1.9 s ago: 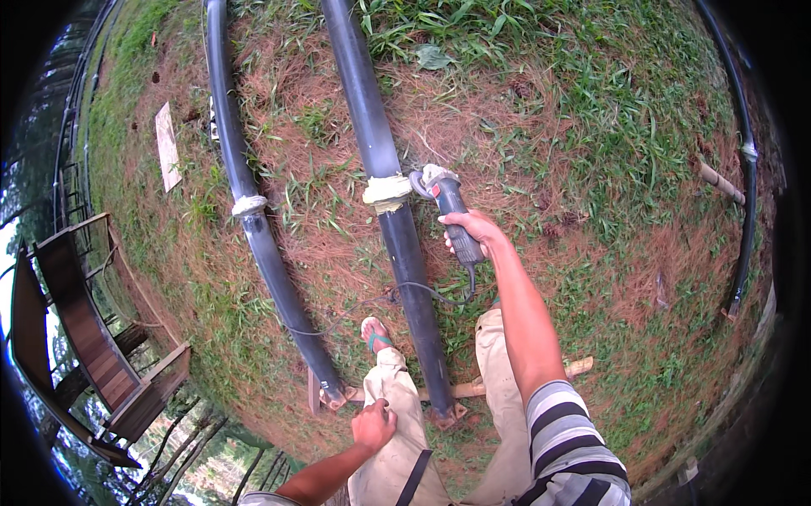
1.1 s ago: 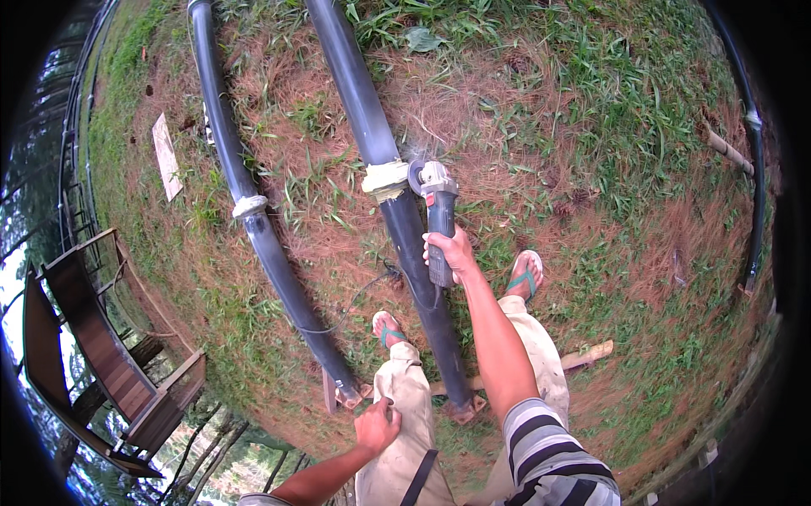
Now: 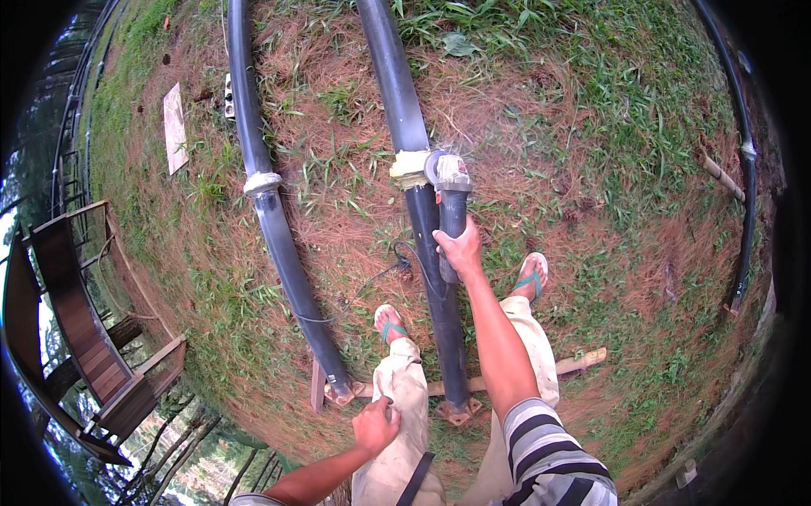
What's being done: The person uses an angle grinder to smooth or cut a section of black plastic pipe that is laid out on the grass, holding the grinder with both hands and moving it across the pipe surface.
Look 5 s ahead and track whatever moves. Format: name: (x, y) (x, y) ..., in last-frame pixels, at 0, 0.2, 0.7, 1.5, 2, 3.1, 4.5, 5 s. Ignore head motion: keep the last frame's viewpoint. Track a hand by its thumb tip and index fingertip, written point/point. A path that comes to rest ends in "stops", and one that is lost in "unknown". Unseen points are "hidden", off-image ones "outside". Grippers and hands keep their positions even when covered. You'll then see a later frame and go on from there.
grey corded angle grinder: (452, 213) (454, 210) (447, 210) (440, 209) (433, 210) (459, 206) (451, 204) (423, 204)
left hand: (398, 412)/(391, 403) (395, 413)/(388, 405) (386, 413)/(379, 405) (381, 413)/(376, 405) (384, 412)/(379, 402) (398, 409)/(389, 400) (403, 412)/(395, 403) (390, 415)/(384, 407)
right hand: (438, 232)/(451, 222) (437, 230)/(454, 218) (432, 231)/(454, 218) (428, 232)/(452, 217) (430, 235)/(455, 216) (450, 227)/(468, 212) (441, 228)/(464, 211) (419, 230)/(445, 209)

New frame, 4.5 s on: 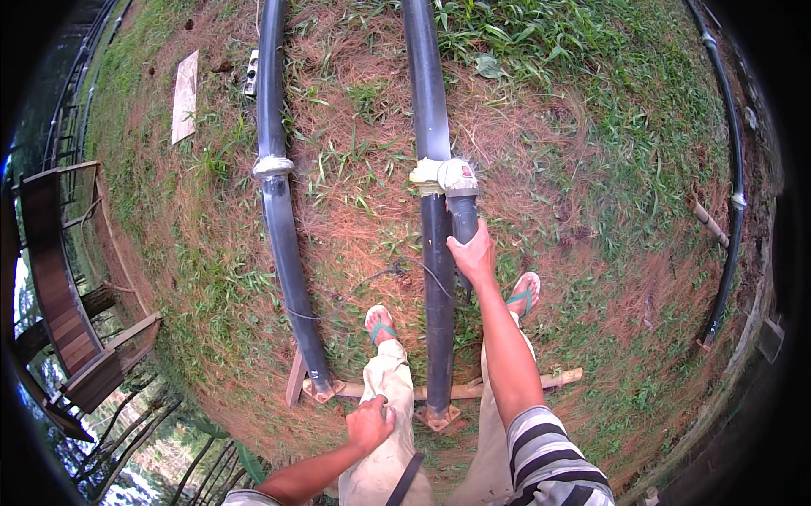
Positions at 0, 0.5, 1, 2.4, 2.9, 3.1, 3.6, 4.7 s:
grey corded angle grinder: (463, 216) (438, 213) (474, 211) (433, 240) (453, 241) (456, 243) (449, 242) (456, 241)
left hand: (393, 412)/(384, 403) (380, 415)/(374, 407) (370, 413)/(365, 407) (376, 418)/(370, 410) stops
right hand: (450, 237)/(473, 224) (430, 237)/(457, 220) (456, 233)/(479, 225) (425, 264)/(449, 249) (435, 256)/(449, 250) (439, 256)/(449, 251) (435, 259)/(451, 249) (439, 251)/(444, 249)

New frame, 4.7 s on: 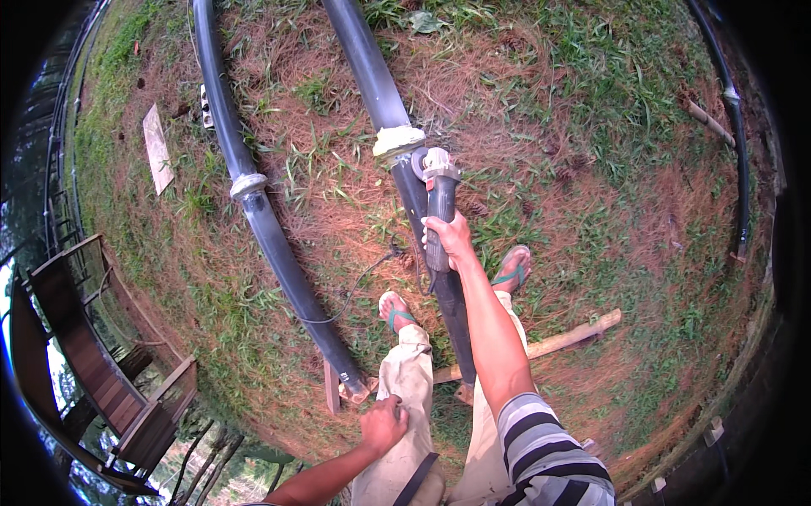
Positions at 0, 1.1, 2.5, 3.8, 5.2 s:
grey corded angle grinder: (441, 204) (414, 209) stops
right hand: (425, 219)/(432, 216) (413, 236)/(433, 214) stops

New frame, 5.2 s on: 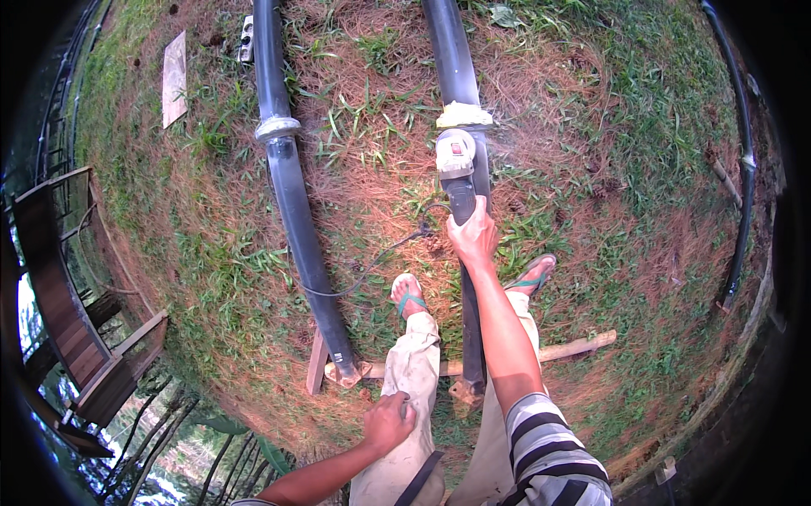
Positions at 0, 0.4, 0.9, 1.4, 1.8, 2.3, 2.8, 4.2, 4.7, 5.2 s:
grey corded angle grinder: (460, 192) (457, 192) (466, 197) (464, 191) (466, 191) (467, 191) (472, 189) (468, 190) (479, 191) (507, 186)
left hand: (412, 408)/(407, 399) (411, 408)/(405, 399) (411, 408)/(406, 400) (412, 407)/(407, 399) (412, 407)/(407, 399) (413, 407)/(408, 400) (415, 407)/(410, 401) (434, 405)/(428, 399) stops
right hand: (453, 215)/(477, 199) (450, 216)/(478, 196) (459, 221)/(486, 201) (458, 218)/(486, 193) (466, 218)/(491, 188) (468, 217)/(492, 188) (466, 217)/(494, 197) (462, 217)/(486, 200) (470, 218)/(490, 202) (489, 206)/(504, 199)

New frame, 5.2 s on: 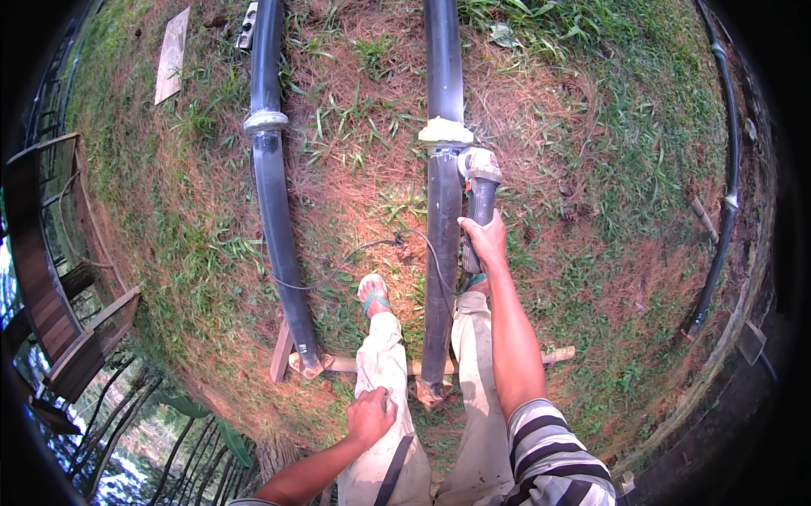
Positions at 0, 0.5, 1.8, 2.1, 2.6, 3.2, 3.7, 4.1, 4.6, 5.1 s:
grey corded angle grinder: (480, 202) (448, 208) (434, 197) (436, 193) (451, 206) (452, 188) (458, 180) (442, 167) (446, 177) (459, 183)
left hand: (391, 403)/(386, 395) (389, 402)/(384, 396) (381, 403)/(377, 396) (384, 403)/(379, 396) (381, 403)/(378, 397) (393, 401)/(386, 394) (410, 316)/(406, 312) (375, 283)/(374, 282) (365, 279)/(364, 278) (377, 279)/(375, 278)
right hand: (460, 220)/(476, 214) (440, 233)/(467, 219) (431, 224)/(456, 206) (435, 224)/(461, 203) (451, 236)/(473, 216) (451, 219)/(475, 196) (456, 215)/(480, 195) (441, 203)/(465, 185) (439, 210)/(471, 182) (450, 215)/(478, 198)

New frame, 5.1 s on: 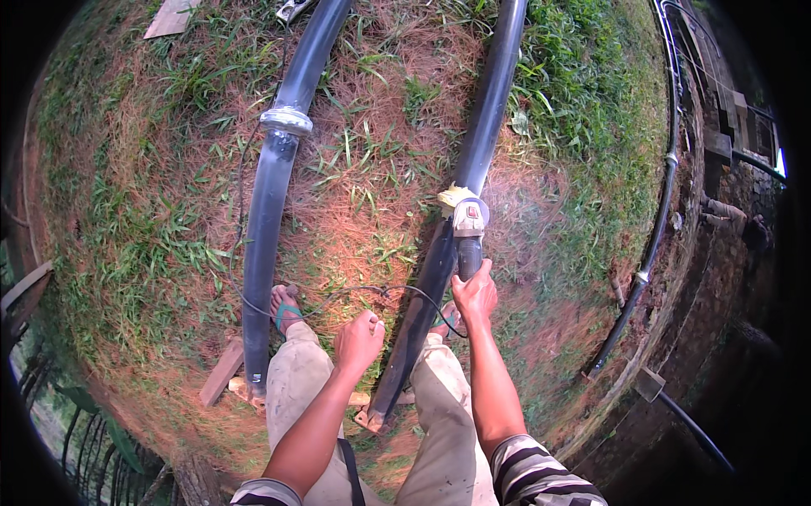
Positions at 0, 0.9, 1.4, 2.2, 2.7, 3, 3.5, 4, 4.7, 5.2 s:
grey corded angle grinder: (469, 249) (487, 248) (480, 246) (462, 244) (467, 254) (476, 256) (460, 250) (461, 252) (449, 239) (446, 234)
left hand: (382, 323)/(375, 321) (391, 335)/(384, 330) (340, 399)/(334, 393) (347, 433)/(341, 424) (346, 433)/(339, 425) (341, 430)/(335, 422) (334, 424)/(327, 416) (335, 420)/(326, 410) (314, 418)/(307, 406) (312, 418)/(303, 404)
right hand: (456, 275)/(482, 265) (469, 268)/(493, 261) (467, 271)/(490, 262) (454, 270)/(477, 260) (455, 275)/(475, 267) (459, 268)/(473, 265) (445, 264)/(454, 261) (450, 254)/(447, 253) (439, 237)/(437, 238) (436, 234)/(435, 235)

